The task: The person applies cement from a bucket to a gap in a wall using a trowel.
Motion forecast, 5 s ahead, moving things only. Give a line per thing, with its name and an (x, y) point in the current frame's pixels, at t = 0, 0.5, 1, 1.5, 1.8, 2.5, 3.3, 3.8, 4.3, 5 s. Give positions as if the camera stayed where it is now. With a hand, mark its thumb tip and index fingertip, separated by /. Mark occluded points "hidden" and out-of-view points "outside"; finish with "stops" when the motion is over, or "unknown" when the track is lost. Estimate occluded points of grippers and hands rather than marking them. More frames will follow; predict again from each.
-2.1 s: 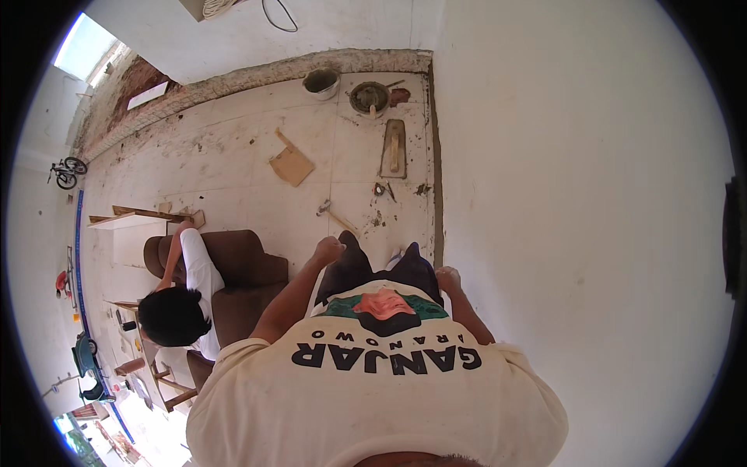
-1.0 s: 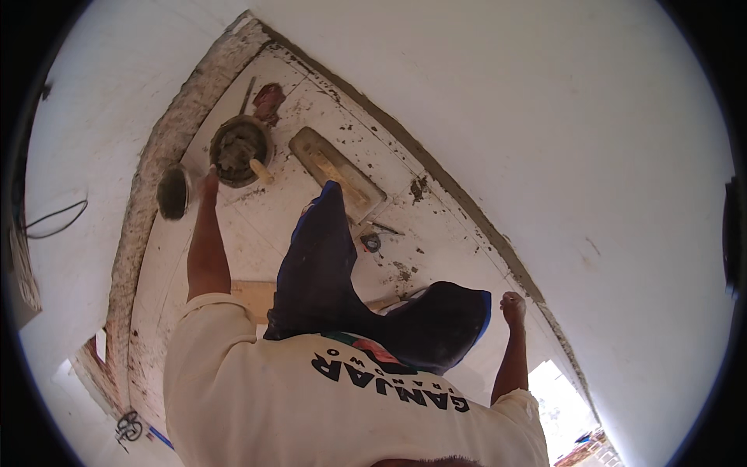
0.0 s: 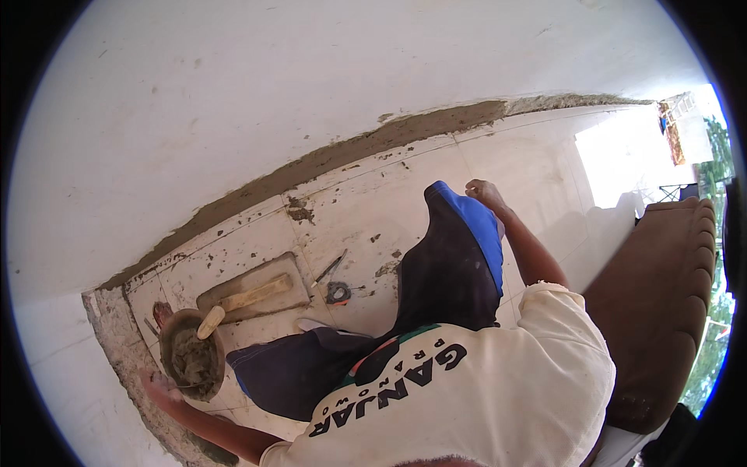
round bucket of cement with wire handle: (193, 354) (270, 247) (441, 180) (518, 154) (511, 161) (482, 168) (484, 171) (483, 168) (487, 164) (510, 155)
wooden-handled pointed trowel: (203, 334) (203, 334) (203, 334) (516, 183) (508, 192) (554, 172) (530, 177) (532, 183) (535, 182) (552, 128)
left hand: (140, 369)/(150, 367) (191, 244)/(211, 252) (468, 124)/(455, 141) (539, 135)/(533, 139) (522, 130)/(518, 144) (467, 126)/(455, 126) (461, 123)/(455, 132) (459, 123)/(448, 131) (466, 119)/(451, 125) (500, 103)/(495, 84)
right hand: (466, 191)/(465, 188) (471, 201)/(467, 202) (508, 178)/(502, 187) (520, 200)/(519, 192) (512, 212)/(514, 202) (566, 188)/(565, 186) (543, 192)/(539, 181) (542, 196)/(542, 189) (541, 199)/(542, 191) (551, 133)/(543, 135)

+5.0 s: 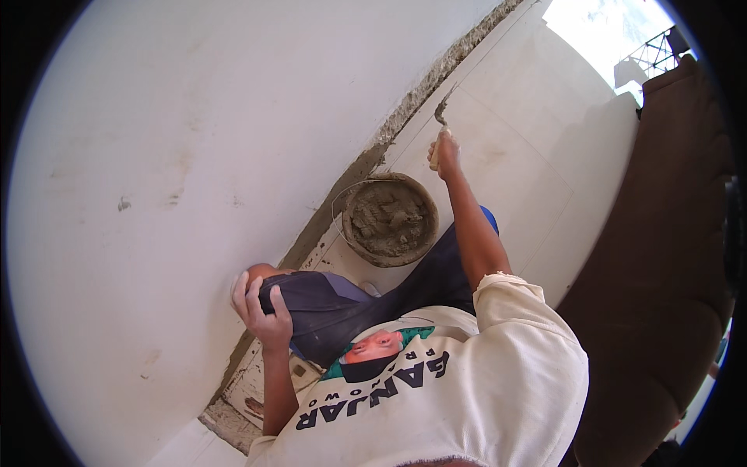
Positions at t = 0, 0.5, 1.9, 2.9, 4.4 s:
round bucket of cement with wire handle: (389, 219) (389, 219) (389, 219) (385, 222) (367, 242)
wooden-handled pointed trowel: (441, 120) (427, 102) (408, 241) (499, 180) (373, 185)
left hand: (274, 287)/(260, 276) (264, 294)/(252, 286) (269, 286)/(253, 278) (355, 237)/(338, 239) (260, 309)/(241, 299)
right hand: (442, 129)/(437, 136) (425, 115)/(416, 124) (424, 250)/(424, 234) (476, 181)/(490, 181) (362, 193)/(362, 196)

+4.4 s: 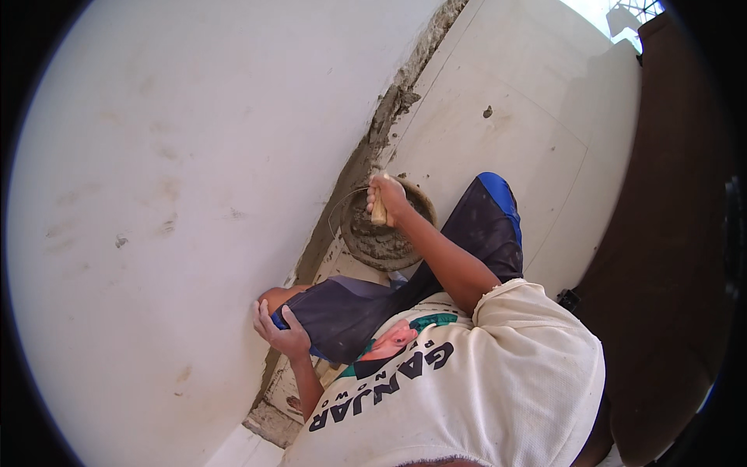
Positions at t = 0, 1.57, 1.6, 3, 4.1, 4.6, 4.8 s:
wooden-handled pointed trowel: (381, 169) (399, 115) (398, 114) (385, 158) (418, 232) (460, 186) (487, 152)
left hand: (284, 309)/(265, 301) (282, 308)/(266, 300) (281, 309)/(266, 300) (282, 307)/(267, 299) (288, 296)/(271, 290) (202, 277)/(186, 272) (181, 252)/(154, 251)
right hand: (372, 178)/(373, 181) (394, 123)/(394, 126) (392, 122)/(393, 124) (377, 171)/(376, 174) (431, 242)/(429, 235) (463, 209)/(460, 200) (476, 171)/(482, 163)

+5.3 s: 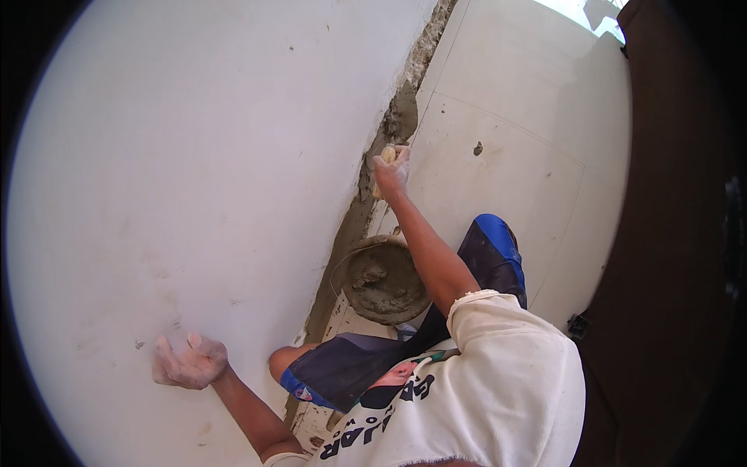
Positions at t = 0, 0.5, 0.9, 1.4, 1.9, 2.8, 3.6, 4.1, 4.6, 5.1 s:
wooden-handled pointed trowel: (392, 140) (420, 132) (419, 112) (420, 144) (409, 155) (400, 169) (413, 136) (424, 134) (425, 126) (420, 149)
left hand: (188, 328)/(165, 334) (184, 318)/(166, 327) (187, 317)/(163, 325) (185, 311)/(163, 321) (182, 314)/(161, 324) (186, 315)/(159, 329) (189, 310)/(162, 324) (186, 315)/(161, 329) (186, 320)/(158, 333) (186, 313)/(163, 326)
right hand: (387, 154)/(402, 148) (421, 137)/(419, 140) (410, 123)/(412, 126) (414, 150)/(415, 153) (408, 167)/(403, 163) (391, 180)/(393, 185) (405, 144)/(406, 147) (422, 144)/(419, 143) (421, 133)/(420, 133) (419, 161)/(415, 158)

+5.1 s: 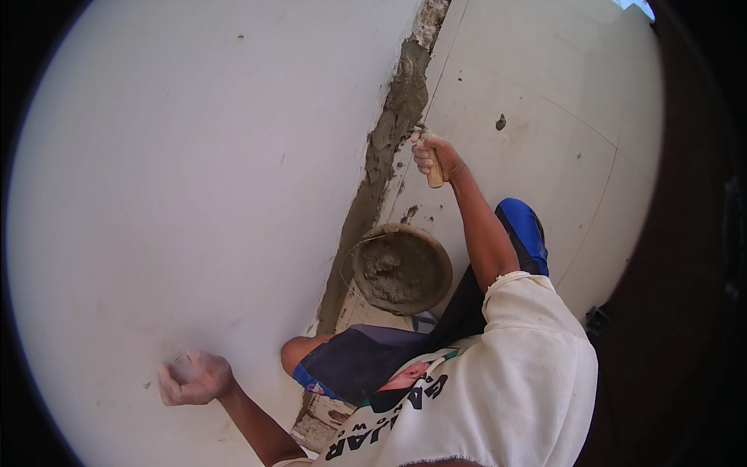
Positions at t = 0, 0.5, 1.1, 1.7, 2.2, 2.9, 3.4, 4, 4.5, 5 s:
wooden-handled pointed trowel: (420, 130) (394, 168) (408, 144) (421, 122) (419, 95) (418, 108) (414, 111) (419, 115) (409, 140) (394, 153)
right hand: (420, 143)/(415, 140) (388, 179)/(388, 182) (401, 153)/(401, 153) (418, 134)/(414, 132) (414, 105)/(413, 106) (407, 119)/(410, 121) (406, 120)/(408, 126) (417, 124)/(417, 126) (406, 155)/(404, 149) (391, 160)/(392, 162)

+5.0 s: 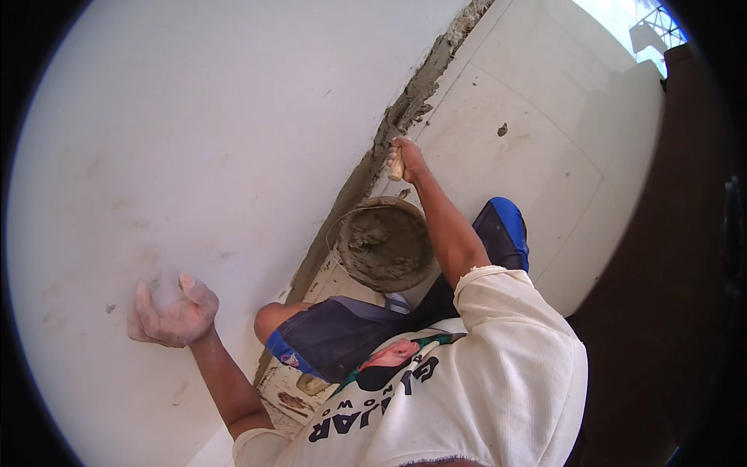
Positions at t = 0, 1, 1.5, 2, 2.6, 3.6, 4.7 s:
round bucket of cement with wire handle: (386, 244) (386, 244) (402, 225) (399, 226) (406, 224) (408, 225) (364, 263)
wooden-handled pointed trowel: (399, 134) (427, 228) (418, 223) (413, 239) (427, 254) (443, 240) (445, 226)
left hand: (177, 271)/(142, 285) (307, 241)/(287, 232) (354, 234)/(355, 235) (349, 238)/(350, 236) (366, 224)/(362, 228) (365, 223)/(362, 228) (329, 235)/(314, 222)
right hand: (395, 140)/(395, 142) (448, 244)/(442, 229) (430, 234)/(432, 226) (423, 249)/(422, 241) (435, 266)/(436, 255) (448, 251)/(449, 239) (467, 245)/(463, 243)

